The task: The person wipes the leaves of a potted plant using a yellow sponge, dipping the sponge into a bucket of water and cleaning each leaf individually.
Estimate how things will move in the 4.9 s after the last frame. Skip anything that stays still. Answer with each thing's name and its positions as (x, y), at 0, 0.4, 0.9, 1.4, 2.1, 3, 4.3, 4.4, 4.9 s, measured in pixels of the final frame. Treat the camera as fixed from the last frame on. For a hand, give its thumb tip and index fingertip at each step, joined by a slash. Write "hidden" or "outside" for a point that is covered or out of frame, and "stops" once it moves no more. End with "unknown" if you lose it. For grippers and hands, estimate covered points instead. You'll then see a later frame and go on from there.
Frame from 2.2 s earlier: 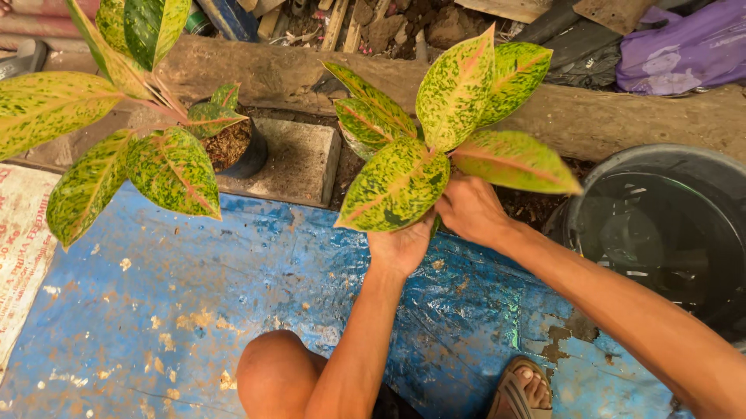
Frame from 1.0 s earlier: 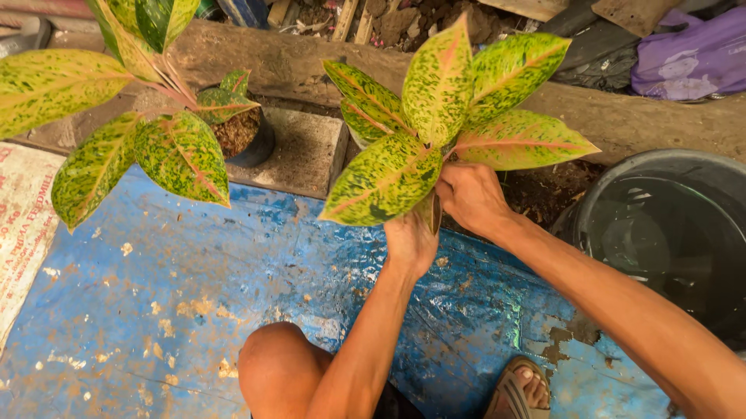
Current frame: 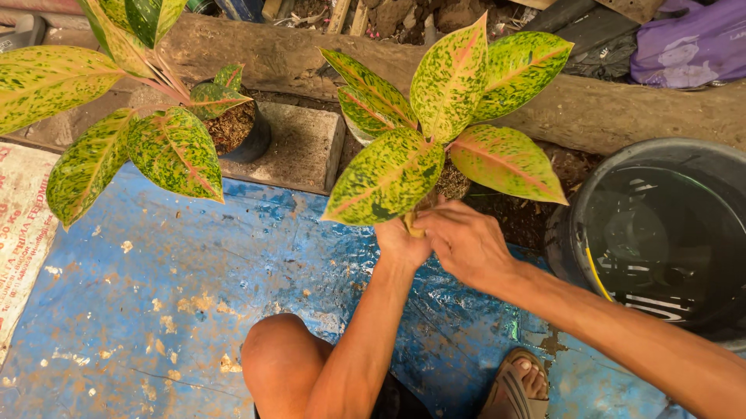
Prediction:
yellow sponge: (414, 225) (411, 229) (415, 236) (467, 233) (432, 241) (523, 212) (465, 203) (464, 203) (458, 202)
left hand: (391, 189)/(413, 179) (392, 188)/(417, 180) (400, 184)/(423, 174) (413, 181)/(430, 168) (418, 193)/(429, 185) (424, 185)/(434, 162) (444, 217)/(445, 205) (429, 209)/(445, 201) (431, 198)/(441, 194)
right hand: (437, 227)/(423, 219) (427, 235)/(414, 226) (433, 247)/(424, 237) (482, 243)/(478, 234) (441, 239)/(435, 227) (544, 211)/(538, 191) (471, 207)/(464, 197) (461, 216)/(454, 206) (464, 214)/(453, 199)

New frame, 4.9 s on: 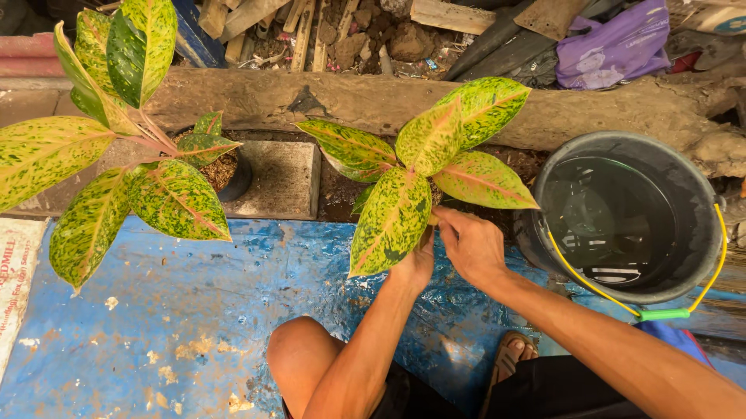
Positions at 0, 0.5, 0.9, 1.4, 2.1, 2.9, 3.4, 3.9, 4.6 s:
yellow sponge: (434, 218) (437, 243) (482, 206) (522, 170) (516, 185) (501, 213) (458, 206) (467, 214) (479, 224)
left hand: (408, 217)/(416, 211) (399, 212)/(408, 204) (430, 225)/(422, 215) (460, 209)/(459, 195) (430, 194)/(430, 184) (457, 224)/(430, 193) (395, 210)/(402, 194) (373, 207)/(394, 201) (389, 228)/(388, 215)
right hand: (441, 228)/(429, 216) (449, 246)/(448, 241) (495, 204)/(491, 194) (537, 165)/(529, 159) (538, 182)/(523, 174) (515, 213)/(509, 202) (460, 215)/(453, 202) (406, 240)/(401, 228) (492, 214)/(485, 199)

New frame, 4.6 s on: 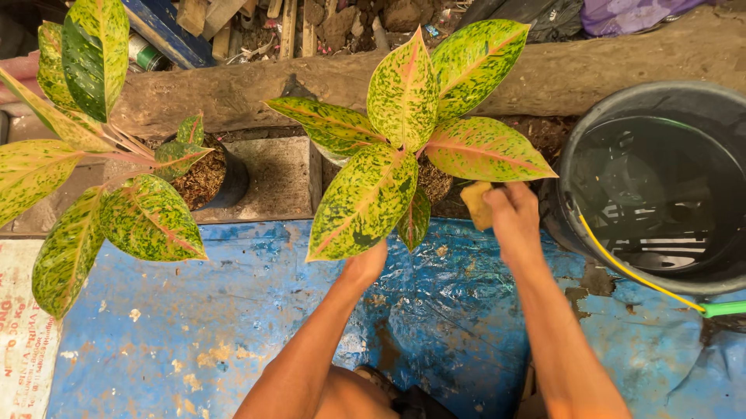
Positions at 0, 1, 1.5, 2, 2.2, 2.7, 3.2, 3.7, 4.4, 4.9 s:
yellow sponge: (478, 204) hidden hidden (464, 163) (441, 171) (400, 208) hidden hidden hidden (387, 185)
left hand: (384, 217)/(383, 203) (424, 189)/(432, 173) (385, 159)/(409, 139) (387, 168)/(397, 146) (399, 189)/(401, 169) (369, 184)/(396, 167) (381, 194)/(402, 175) (385, 192)/(401, 176) (367, 189)/(391, 167) (374, 202)/(399, 176)
right hand: (491, 192)/(483, 176) (485, 175)/(463, 159) (470, 185)/(475, 176) (482, 189)/(441, 162) (465, 180)/(431, 150) (430, 214)/(407, 205) (429, 185)/(404, 181) (421, 191)/(416, 185) (411, 198)/(394, 195) (406, 184)/(393, 175)

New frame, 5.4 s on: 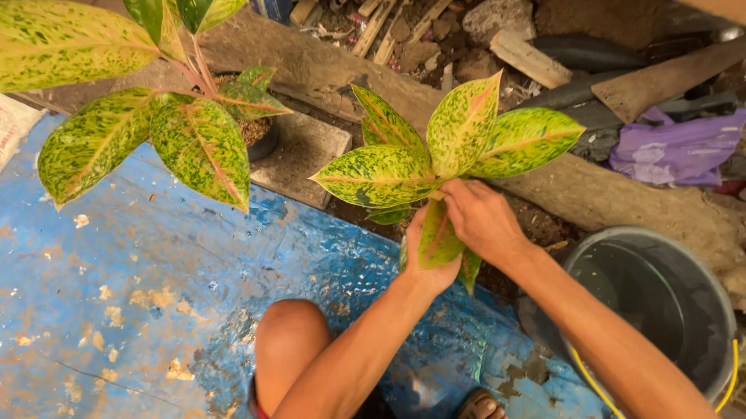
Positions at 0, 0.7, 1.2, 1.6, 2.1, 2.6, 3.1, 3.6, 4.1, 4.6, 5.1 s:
yellow sponge: (438, 194) (453, 195) (464, 195) (473, 208) (461, 262) (452, 203) (432, 244) (445, 261) (453, 293) (456, 285) (529, 209)
left hand: (431, 203)/(442, 201) (429, 205)/(452, 196) (432, 217)/(461, 199) (415, 218)/(457, 197) (422, 217)/(448, 198) (430, 214)/(457, 202) (416, 211)/(447, 196) (411, 211)/(445, 196) (432, 215)/(454, 195) (428, 213)/(451, 198) (444, 216)/(462, 202)
right hand: (449, 201)/(448, 189) (470, 239)/(451, 215) (486, 209)/(468, 193) (500, 228)/(477, 205) (487, 267)/(468, 251) (467, 206)/(457, 200) (460, 255)/(439, 243) (470, 264)/(450, 253) (482, 304)/(463, 291) (482, 305)/(467, 288) (548, 211)/(539, 198)

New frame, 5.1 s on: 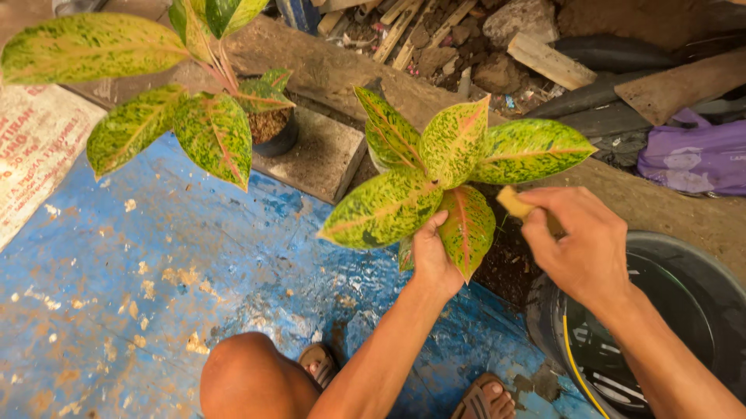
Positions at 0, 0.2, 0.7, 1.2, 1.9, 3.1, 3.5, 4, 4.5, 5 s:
yellow sponge: (514, 203) (461, 254) (485, 229) (517, 232) (480, 217) (446, 275) (521, 232) (512, 224) (511, 217) (521, 219)
left hand: (443, 212)/(463, 200) (440, 209)/(460, 195) (443, 215)/(456, 196) (443, 225)/(448, 194) (457, 233)/(443, 195) (435, 229)/(454, 218) (449, 236)/(455, 206) (455, 240)/(444, 203) (468, 238)/(454, 191) (459, 229)/(445, 210)
right hand: (532, 205)/(525, 192) (480, 262)/(469, 248) (503, 241)/(491, 227) (529, 238)/(533, 236) (484, 214)/(475, 202) (465, 296)/(451, 276) (525, 220)/(517, 219) (525, 212)/(514, 204) (526, 207)/(513, 201) (536, 208)/(523, 201)

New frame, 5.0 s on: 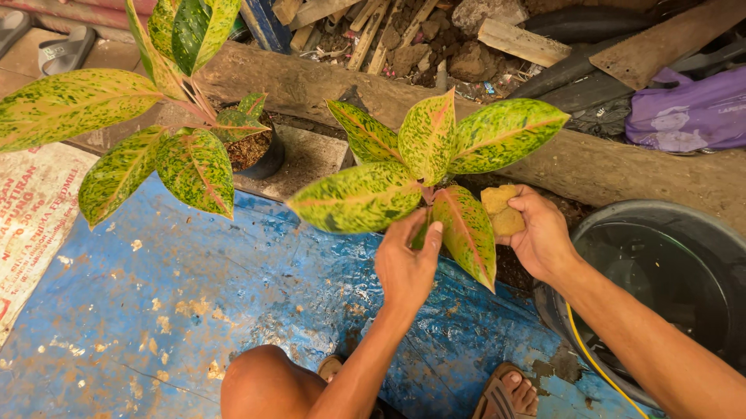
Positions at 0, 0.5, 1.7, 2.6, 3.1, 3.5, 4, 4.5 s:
yellow sponge: (502, 212) (491, 222) (408, 264) (469, 236) (413, 252) (405, 280) (474, 230) (413, 271)
left hand: (438, 231)/(424, 213) (446, 224)/(452, 221) (385, 224)/(419, 203) (402, 218)/(421, 206) (408, 220)/(427, 211) (411, 222)/(429, 214) (415, 221)/(425, 211) (409, 220)/(430, 213)
right hand: (515, 199)/(501, 193) (499, 211)/(488, 206) (427, 274)/(411, 261) (480, 234)/(474, 220) (427, 262)/(415, 252) (423, 292)/(410, 278) (479, 220)/(474, 210) (431, 275)/(418, 263)

